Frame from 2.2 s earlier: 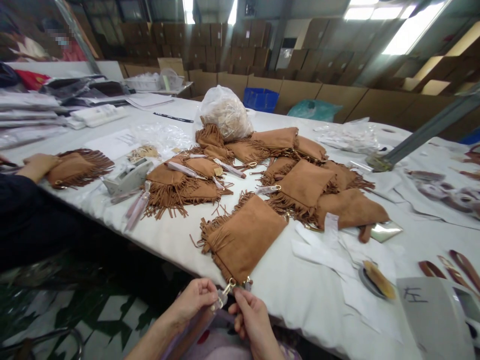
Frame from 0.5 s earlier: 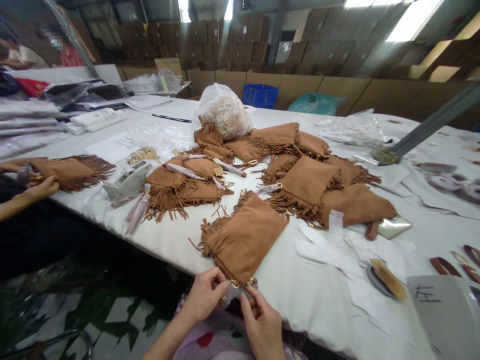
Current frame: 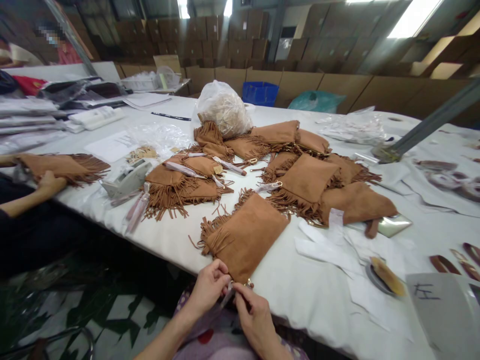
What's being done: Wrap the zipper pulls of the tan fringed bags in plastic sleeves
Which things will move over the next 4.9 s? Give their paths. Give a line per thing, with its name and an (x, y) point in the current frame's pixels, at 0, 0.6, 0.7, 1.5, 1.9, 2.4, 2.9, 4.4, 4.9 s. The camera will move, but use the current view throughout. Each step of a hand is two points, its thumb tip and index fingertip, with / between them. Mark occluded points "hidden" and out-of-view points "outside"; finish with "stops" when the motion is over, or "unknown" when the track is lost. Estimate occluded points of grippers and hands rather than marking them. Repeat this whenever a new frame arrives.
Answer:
left hand: (229, 274)/(227, 275) (217, 296)/(217, 291) (218, 296)/(218, 292) (225, 281)/(225, 294) (223, 299)/(224, 309) (219, 292)/(221, 295) (218, 306)/(228, 297) unknown
right hand: (238, 295)/(230, 289) (237, 297)/(232, 305) (238, 298)/(233, 305) (227, 291)/(226, 310) (222, 293)/(228, 306) (221, 289)/(223, 304) (227, 283)/(225, 300) outside outside

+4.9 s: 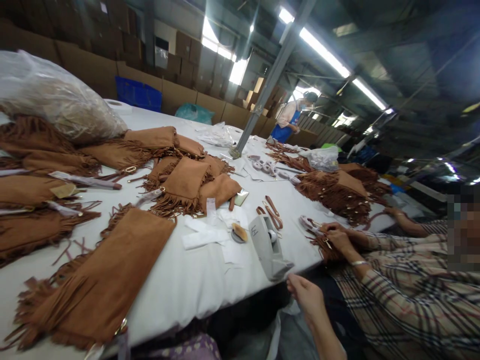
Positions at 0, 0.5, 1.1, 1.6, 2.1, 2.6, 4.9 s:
tan fringed bag: hidden (119, 261) (123, 260) (124, 259) (123, 260) (122, 261) outside

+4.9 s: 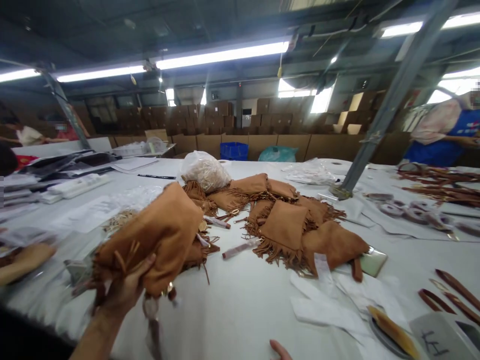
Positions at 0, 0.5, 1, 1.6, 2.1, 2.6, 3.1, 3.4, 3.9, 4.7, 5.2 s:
tan fringed bag: (154, 240) (169, 212) stops
tan fringed bag: (283, 228) (283, 228) (284, 228) (277, 231) (263, 311) (263, 357) (258, 350) (255, 343) (252, 344) (252, 341) (250, 337)
left hand: (156, 261)/(154, 251) (203, 233)/(201, 231) (253, 249)/(253, 244) (255, 254)/(252, 264) unknown

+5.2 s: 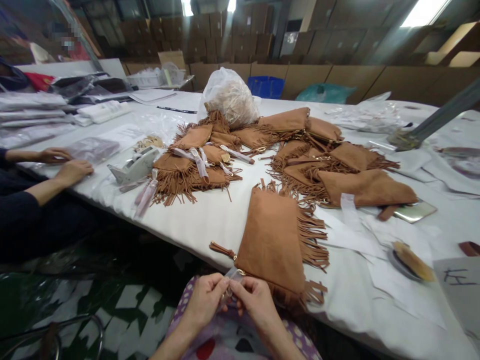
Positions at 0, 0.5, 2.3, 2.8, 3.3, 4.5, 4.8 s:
left hand: (230, 275)/(229, 294) (230, 282)/(232, 281) unknown
right hand: (230, 279)/(234, 295) (233, 272)/(236, 291) outside outside (284, 329)/(282, 341) (233, 287)/(239, 308) (235, 291)/(239, 310)

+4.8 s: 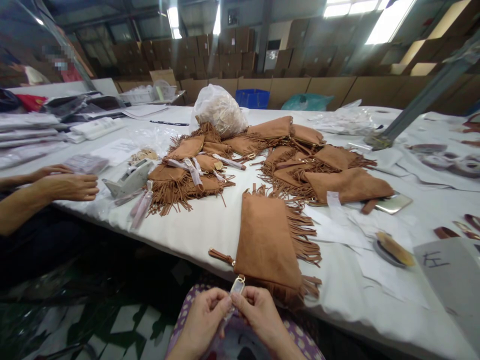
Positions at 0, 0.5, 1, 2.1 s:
left hand: (232, 294)/(233, 306) (234, 301)/(236, 308) (244, 304)/(246, 315) (240, 259)/(241, 252)
right hand: (232, 289)/(238, 309) (244, 297)/(243, 282) (246, 286)/(238, 285) (262, 279)/(269, 254)

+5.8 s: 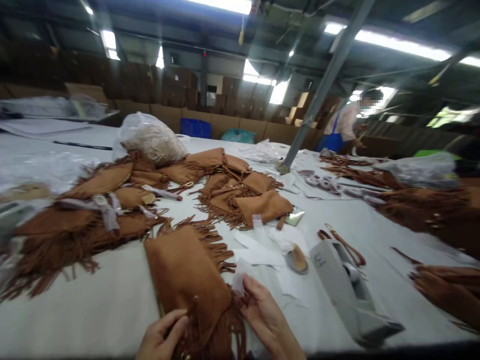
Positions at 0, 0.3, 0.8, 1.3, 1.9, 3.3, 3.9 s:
tan fringed bag: (187, 277) (182, 271) (179, 272) (178, 272) (181, 269) (185, 271) (182, 276)
translucent white wrapping strip: (241, 277) (218, 283) (204, 287) (206, 289) (204, 292) (166, 347) hidden
left hand: (189, 314)/(191, 318) (187, 318)/(194, 319) (185, 320)/(193, 327) (185, 317)/(194, 320) (175, 338)/(176, 311) (164, 334)/(166, 351) (162, 348)/(169, 314)
right hand: (244, 275)/(240, 277) (213, 282)/(216, 282) (202, 286)/(203, 289) (199, 291)/(198, 308) (188, 303)/(187, 310) (183, 345)/(165, 338) (168, 359)/(167, 337)

